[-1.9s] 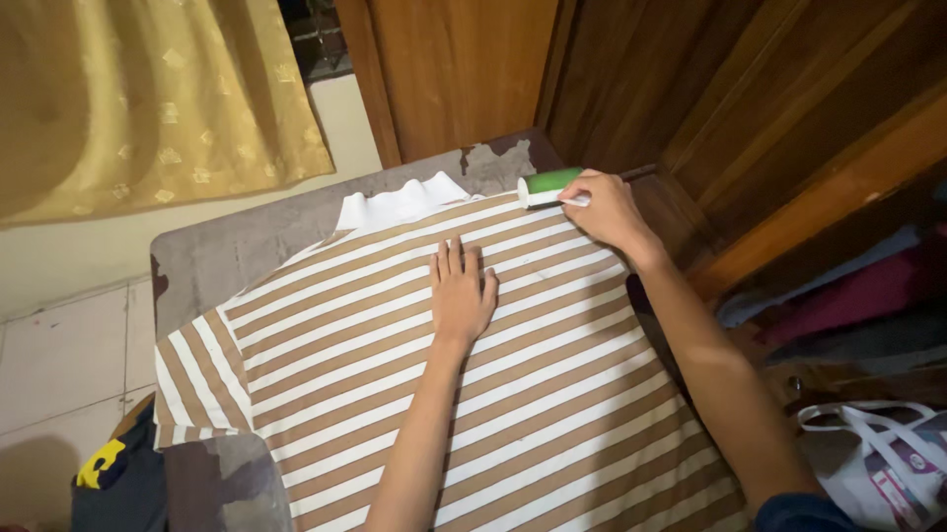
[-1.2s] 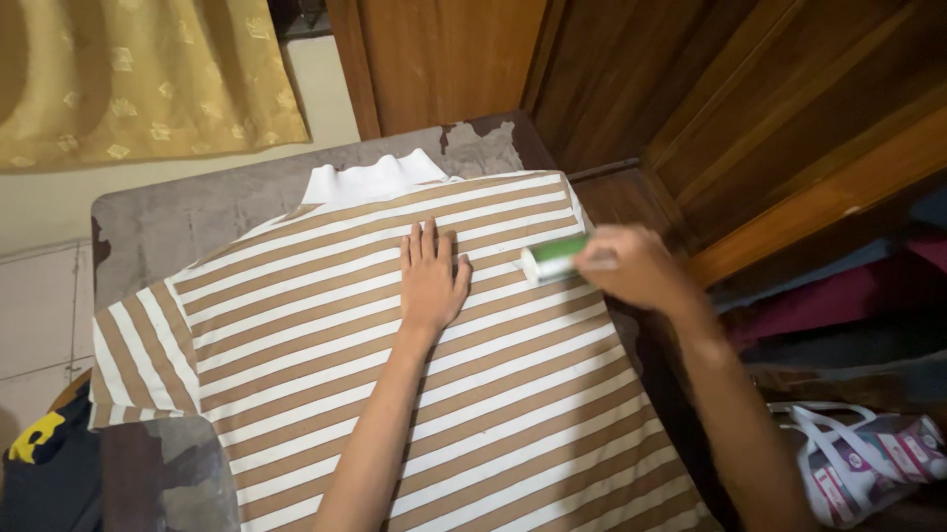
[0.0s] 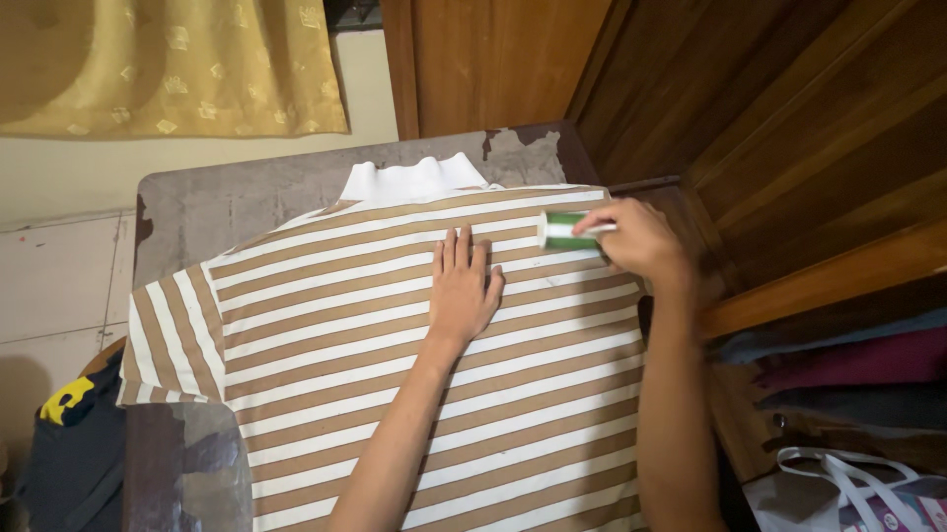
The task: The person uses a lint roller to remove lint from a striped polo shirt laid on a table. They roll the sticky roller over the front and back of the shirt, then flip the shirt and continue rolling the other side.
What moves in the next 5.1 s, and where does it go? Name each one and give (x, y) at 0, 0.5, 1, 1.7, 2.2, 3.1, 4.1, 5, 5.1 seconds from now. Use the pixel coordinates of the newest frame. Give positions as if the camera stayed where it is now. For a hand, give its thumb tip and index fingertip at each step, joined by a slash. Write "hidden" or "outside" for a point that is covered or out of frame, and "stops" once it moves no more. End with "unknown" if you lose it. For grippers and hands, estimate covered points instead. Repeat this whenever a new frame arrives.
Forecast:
green and white lint roller: (570, 231) (572, 209) (574, 194) (575, 206) (574, 215) (575, 202) (573, 181) (556, 220) (559, 236)
right hand: (605, 244)/(574, 236) (610, 241)/(579, 226) (595, 228)/(570, 215) (605, 237)/(575, 222) (605, 237)/(582, 223) (595, 232)/(573, 215) (588, 215)/(567, 200) (590, 239)/(564, 235) (594, 245)/(570, 240)

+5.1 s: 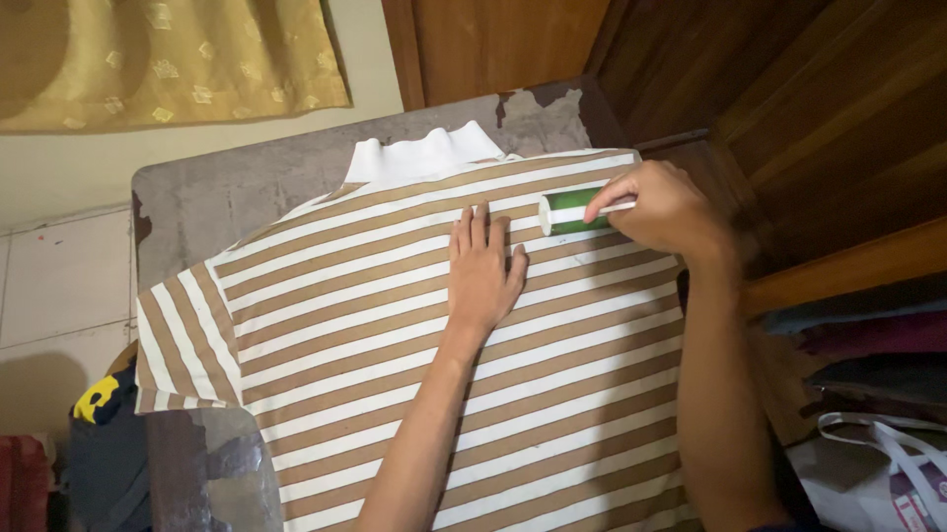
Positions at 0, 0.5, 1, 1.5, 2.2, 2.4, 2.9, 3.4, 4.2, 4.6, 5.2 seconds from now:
green and white lint roller: (577, 211) (582, 218) (575, 206) (586, 205) (680, 426) (647, 316) (605, 193) (670, 415) (598, 213) (664, 375) outside
left hand: (521, 251)/(504, 219) (521, 250)/(505, 221) (521, 250)/(504, 220) (522, 251)/(504, 214) (523, 251)/(506, 214) (521, 250)/(505, 215) (519, 249)/(503, 215) (518, 248)/(502, 213) (519, 246)/(503, 211) (516, 240)/(500, 205) (651, 457)/(670, 426)
right hand: (615, 219)/(589, 215) (626, 221)/(597, 218) (624, 221)/(586, 213) (622, 235)/(605, 231) (733, 502)/(699, 471) (691, 353)/(674, 350) (622, 228)/(611, 220) (710, 469)/(683, 449) (612, 243)/(602, 234) (696, 427)/(678, 419) outside

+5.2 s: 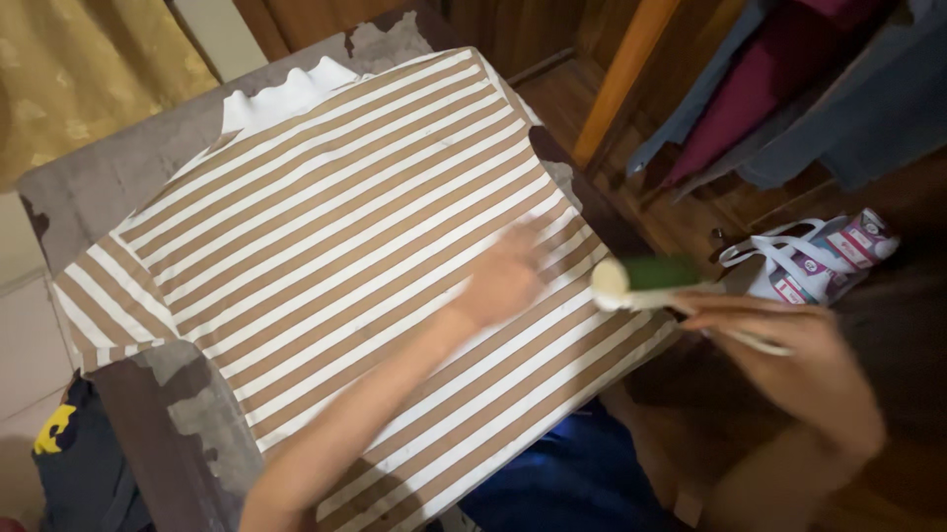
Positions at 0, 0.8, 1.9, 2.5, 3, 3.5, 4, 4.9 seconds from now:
green and white lint roller: (651, 284) (615, 310) (613, 304) (570, 244) (623, 349) (530, 170) (581, 349) (534, 268)
left hand: (550, 272)/(558, 243) (602, 465)/(621, 425) (439, 380)/(422, 328) (432, 380)/(417, 334) (430, 376)/(417, 330) (430, 375)/(417, 329) (427, 377)/(416, 339) (423, 381)/(418, 347)
right hand: (702, 336)/(687, 314) (648, 338)/(632, 326) (641, 340)/(625, 331) (595, 283)/(582, 269) (665, 417)/(640, 393) (555, 194)/(536, 186) (609, 390)/(592, 380) (571, 280)/(553, 284)

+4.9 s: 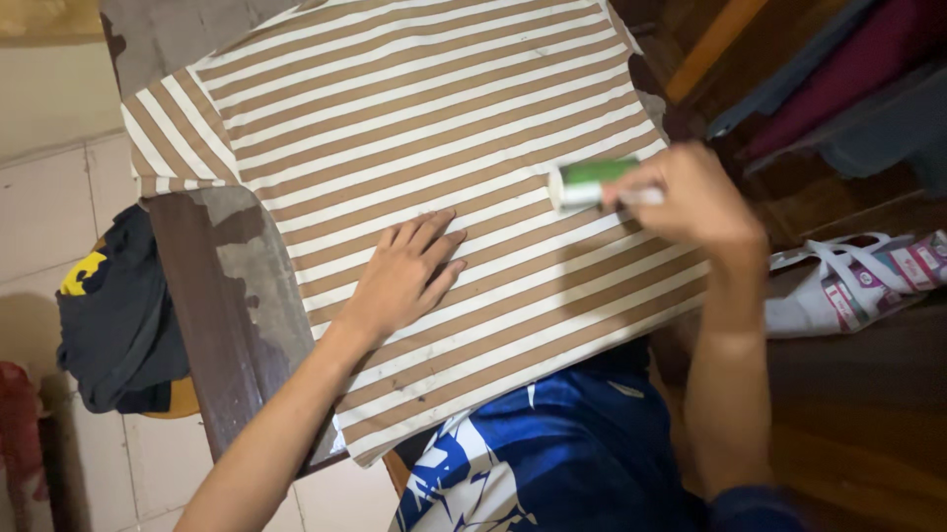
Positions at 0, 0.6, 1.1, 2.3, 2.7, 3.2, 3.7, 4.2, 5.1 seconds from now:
green and white lint roller: (595, 183) (571, 150) (616, 255) (592, 268) (545, 158) (580, 283) (546, 217) (551, 241) (518, 128)
left hand: (461, 265)/(462, 234) (458, 266)/(462, 235) (460, 263)/(464, 232) (463, 265)/(467, 233) (456, 267)/(465, 241) (458, 262)/(463, 236) (455, 259)/(459, 238) (452, 260)/(458, 241) (460, 258)/(443, 203)
right hand: (630, 202)/(610, 203) (609, 167)/(590, 157) (661, 292)/(634, 283) (625, 309)/(601, 295) (567, 201)/(548, 195) (607, 334)/(585, 310) (572, 258)/(555, 249) (591, 283)/(573, 274) (546, 145)/(524, 136)

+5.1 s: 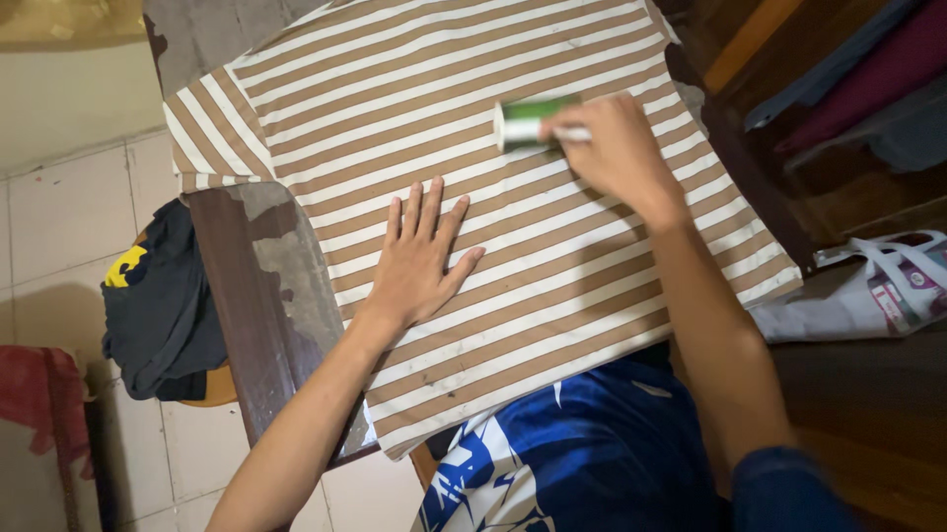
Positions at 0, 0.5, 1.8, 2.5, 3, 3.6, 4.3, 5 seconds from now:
green and white lint roller: (537, 124) (534, 277) (491, 250) (444, 286) (390, 154) (440, 366) (405, 296) (398, 284)
left hand: (480, 253)/(463, 199) (457, 235)/(439, 190) (360, 167)/(361, 177) (196, 165)/(198, 169) (363, 279)/(310, 237) (405, 429)/(340, 311) (403, 439)/(329, 309) (404, 439)/(316, 308)
right hand: (565, 141)/(543, 132) (561, 307)/(538, 304) (539, 261)/(503, 277) (486, 308)/(452, 318) (422, 182)/(395, 191) (472, 433)/(437, 426) (461, 357)/(423, 352) (451, 353)/(412, 352)

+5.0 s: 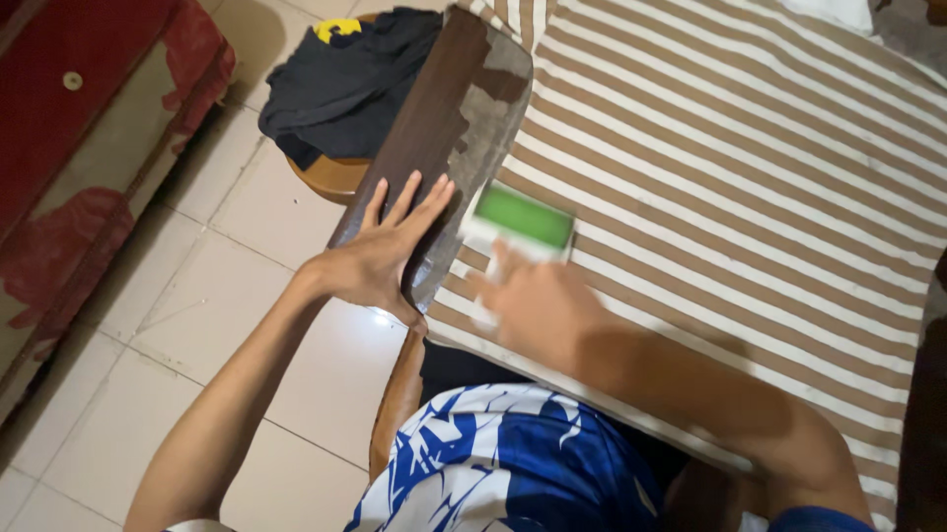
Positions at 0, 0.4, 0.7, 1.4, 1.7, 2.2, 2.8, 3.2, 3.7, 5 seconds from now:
green and white lint roller: (521, 226) (517, 227) (566, 175) (482, 233) (614, 327) (631, 290) (658, 305) (681, 291) (601, 166) (602, 52)
left hand: (415, 341)/(447, 185) (417, 339)/(453, 186) (416, 340)/(474, 206) (425, 339)/(465, 189) (417, 339)/(482, 227) (426, 338)/(467, 189) (422, 339)/(475, 195) (423, 341)/(479, 204) (422, 341)/(476, 209) (527, 3)/outside
right hand: (509, 318)/(480, 286) (507, 310)/(487, 282) (613, 235)/(561, 233) (566, 296)/(517, 307) (727, 409)/(672, 397) (695, 340)/(671, 340) (742, 361)/(695, 359) (738, 329)/(706, 330) (654, 209)/(627, 210) (618, 97)/(605, 94)

